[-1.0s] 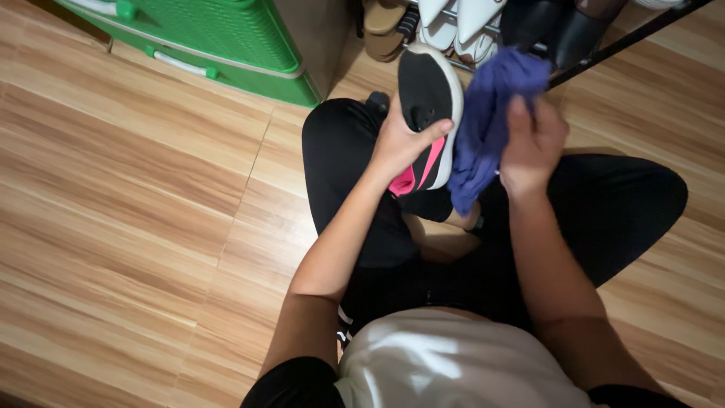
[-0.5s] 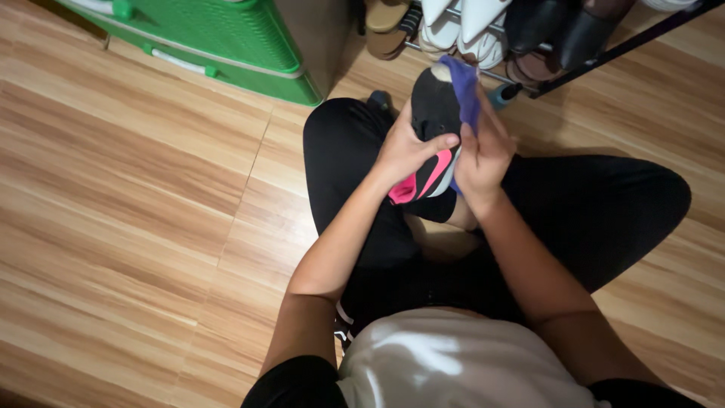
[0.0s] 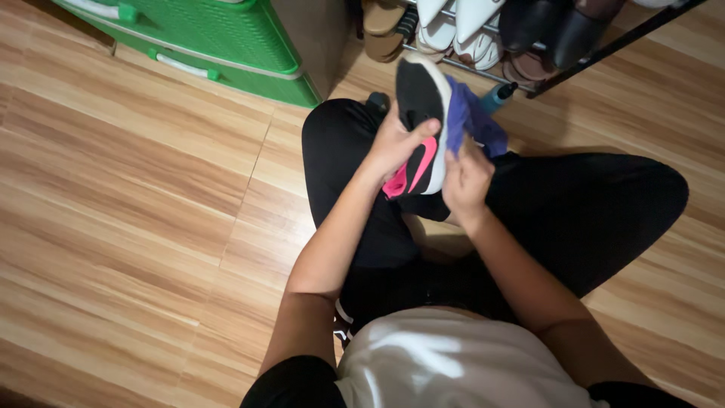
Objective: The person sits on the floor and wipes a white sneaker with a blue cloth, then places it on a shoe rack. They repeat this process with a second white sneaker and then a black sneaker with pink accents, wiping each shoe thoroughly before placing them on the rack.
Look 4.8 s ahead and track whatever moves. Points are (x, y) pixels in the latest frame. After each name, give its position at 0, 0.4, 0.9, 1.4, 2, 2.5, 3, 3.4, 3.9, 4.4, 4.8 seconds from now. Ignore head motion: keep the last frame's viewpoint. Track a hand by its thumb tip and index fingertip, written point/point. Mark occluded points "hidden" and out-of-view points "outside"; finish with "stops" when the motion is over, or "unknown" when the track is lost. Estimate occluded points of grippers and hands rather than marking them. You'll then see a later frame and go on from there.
black sneaker with pink accents: (421, 128) (411, 114) (412, 116) (429, 122) (435, 153) (445, 151) (440, 150) (435, 150) (437, 140) (416, 128) (426, 132)
blue cloth: (472, 119) (487, 132) (468, 132) (484, 127) (514, 110) (469, 123) (454, 109) (446, 102) (489, 138) (471, 137) (476, 142)
left hand: (437, 123)/(427, 94) (421, 104)/(415, 86) (426, 105)/(412, 83) (399, 111)/(410, 86) (440, 152)/(447, 96) (453, 154)/(444, 87) (450, 145)/(438, 80) (446, 144)/(432, 82) (406, 105)/(416, 75) (416, 112)/(410, 94) (409, 108)/(406, 94)
right hand: (450, 150)/(453, 129) (508, 140)/(513, 123) (440, 176)/(441, 157) (463, 132)/(444, 124) (577, 91)/(565, 75) (487, 110)/(464, 75) (469, 113)/(446, 88) (463, 112)/(440, 83) (511, 91)/(504, 82) (443, 152)/(427, 122) (459, 190)/(439, 170)

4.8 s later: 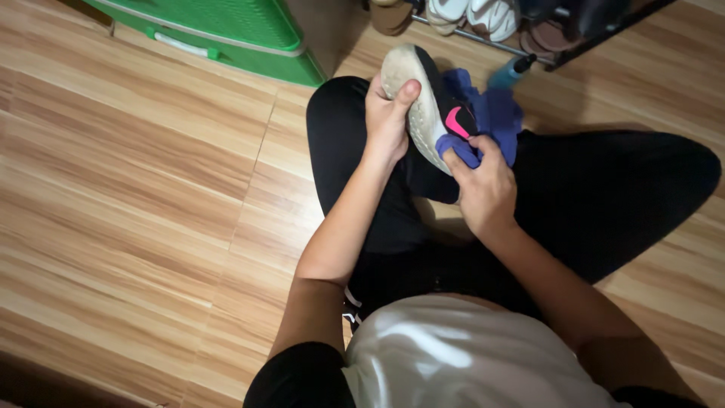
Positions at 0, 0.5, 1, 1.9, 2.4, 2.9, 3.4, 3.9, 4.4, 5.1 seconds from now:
black sneaker with pink accents: (431, 110) (425, 102) (433, 84) outside outside outside outside outside outside outside
blue cloth: (485, 119) (478, 108) (491, 123) (489, 94) stops
left hand: (412, 85)/(409, 69) (417, 83)/(406, 66) (404, 99)/(392, 63) outside outside outside outside outside outside outside
right hand: (466, 171)/(444, 150) (466, 149)/(449, 128) (499, 170)/(499, 152) outside outside outside outside outside outside outside

